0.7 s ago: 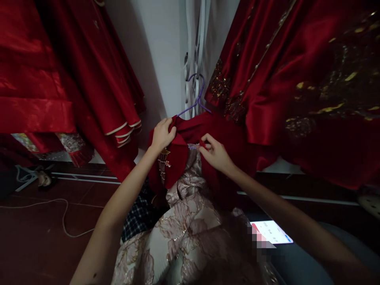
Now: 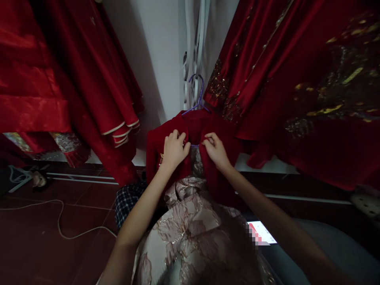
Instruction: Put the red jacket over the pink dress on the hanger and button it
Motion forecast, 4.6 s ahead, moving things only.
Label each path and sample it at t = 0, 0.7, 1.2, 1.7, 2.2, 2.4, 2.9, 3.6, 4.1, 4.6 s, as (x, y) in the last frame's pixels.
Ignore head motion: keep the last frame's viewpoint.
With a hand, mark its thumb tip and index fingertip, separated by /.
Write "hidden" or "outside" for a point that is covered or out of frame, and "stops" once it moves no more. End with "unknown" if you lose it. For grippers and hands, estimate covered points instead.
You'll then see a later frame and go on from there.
red jacket with gold brooch: (194, 139) (195, 141) (195, 142) (196, 142) (196, 143) (195, 143) (193, 147) (193, 149) stops
left hand: (189, 145)/(187, 141) (192, 152)/(190, 150) (194, 152)/(195, 151) (196, 152)/(196, 151) (197, 150)/(199, 148) (194, 153)/(199, 151) (166, 158)/(168, 155) (173, 159)/(173, 155) (173, 160)/(172, 157) (172, 181)/(178, 174)
right hand: (204, 143)/(204, 141) (200, 150)/(197, 146) (199, 150)/(196, 147) (201, 151)/(198, 142) (203, 158)/(206, 144) (216, 162)/(218, 156) (197, 169)/(196, 161) (176, 159)/(180, 152) (177, 157)/(178, 152) (201, 171)/(200, 172)

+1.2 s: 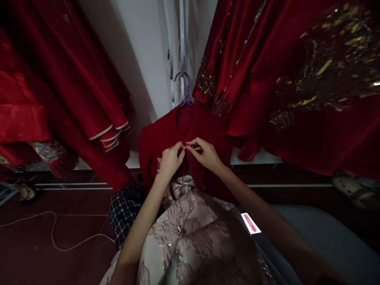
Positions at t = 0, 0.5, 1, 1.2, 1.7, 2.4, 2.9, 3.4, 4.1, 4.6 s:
red jacket with gold brooch: (185, 141) (186, 141) (186, 142) (185, 142) (184, 146) (184, 148) stops
left hand: (185, 151)/(186, 150) (187, 151)/(187, 150) (188, 149)/(190, 147) (185, 152)/(190, 149) (158, 159)/(160, 156) (165, 160)/(165, 155) (165, 161)/(164, 158) (166, 182)/(172, 174) (166, 177)/(170, 174) (169, 170)/(162, 167)
right hand: (190, 149)/(187, 146) (191, 150)/(188, 140) (194, 156)/(197, 142) (206, 159)/(209, 153) (188, 168)/(188, 160) (168, 160)/(171, 152) (169, 157)/(169, 152) (194, 169)/(193, 170) (190, 178)/(192, 175) (189, 179)/(188, 171)

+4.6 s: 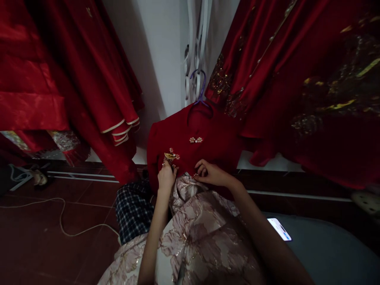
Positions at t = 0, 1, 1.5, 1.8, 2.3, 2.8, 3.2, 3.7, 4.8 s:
left hand: (177, 168)/(170, 164) (183, 171)/(182, 169) (185, 172)/(184, 171) (182, 173)/(182, 173) (177, 186)/(177, 179) (176, 181)/(183, 174) (183, 180)/(183, 177) (184, 176)/(182, 175) (186, 178)/(182, 176)
right hand: (198, 179)/(197, 171) (187, 169)/(188, 166) (186, 169)/(187, 166) (187, 172)/(186, 167) (203, 175)/(200, 153) (193, 170)/(188, 164) (187, 176)/(188, 173) stops

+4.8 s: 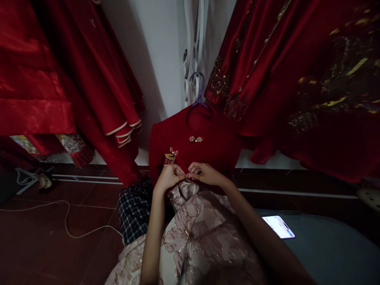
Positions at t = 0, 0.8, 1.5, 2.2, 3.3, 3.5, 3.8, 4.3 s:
red jacket with gold brooch: (194, 147) (195, 148) (196, 147) (197, 149) (193, 134) (160, 157) (169, 172) (169, 160)
pink floral brocade dress: (195, 222) (195, 222) (195, 222) (195, 222) (195, 222) (197, 215) (200, 205) (199, 205)
left hand: (188, 177)/(184, 176) (176, 157)/(177, 155) (199, 143)/(197, 140) (200, 142)/(199, 144) unknown
right hand: (190, 176)/(190, 174) (199, 182)/(197, 178) (209, 184)/(207, 182) (207, 170)/(202, 168) (224, 133)/(239, 134) unknown

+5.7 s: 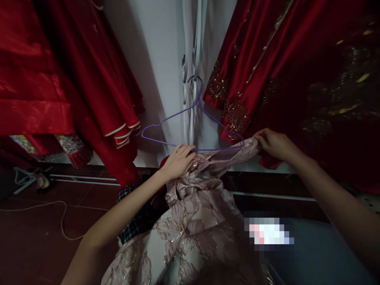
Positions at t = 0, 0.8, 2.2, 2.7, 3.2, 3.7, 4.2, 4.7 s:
red jacket with gold brooch: (163, 164) (163, 164) (163, 164) (158, 173) (164, 160) (173, 156) (167, 153) (168, 156)
pink floral brocade dress: (195, 212) (202, 216) (199, 211) (199, 208) (199, 209) (200, 213) stops
left hand: (194, 162)/(195, 158) (204, 151)/(206, 151) (154, 131)/(160, 137) (157, 160)/(155, 164) (182, 109)/(181, 106) (183, 116)/(180, 118) (176, 118)/(175, 116) (178, 123)/(179, 121)
right hand: (256, 138)/(255, 138) (241, 122)/(238, 119) (235, 124)/(238, 124) (234, 124)/(236, 124) (232, 127)/(235, 126) (202, 135)/(204, 138) (185, 133)/(185, 139) (183, 138)/(184, 143)

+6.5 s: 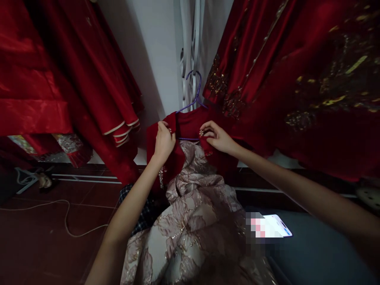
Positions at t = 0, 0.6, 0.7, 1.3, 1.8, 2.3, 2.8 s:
red jacket with gold brooch: (190, 133) (192, 141) stops
left hand: (173, 133)/(170, 125) (188, 150)/(186, 143) (189, 149)/(183, 144) (191, 151)/(194, 148) (196, 148)/(196, 148) stops
right hand: (207, 141)/(202, 130) (198, 150)/(194, 143) (198, 149)/(195, 143) (200, 146)/(194, 141) stops

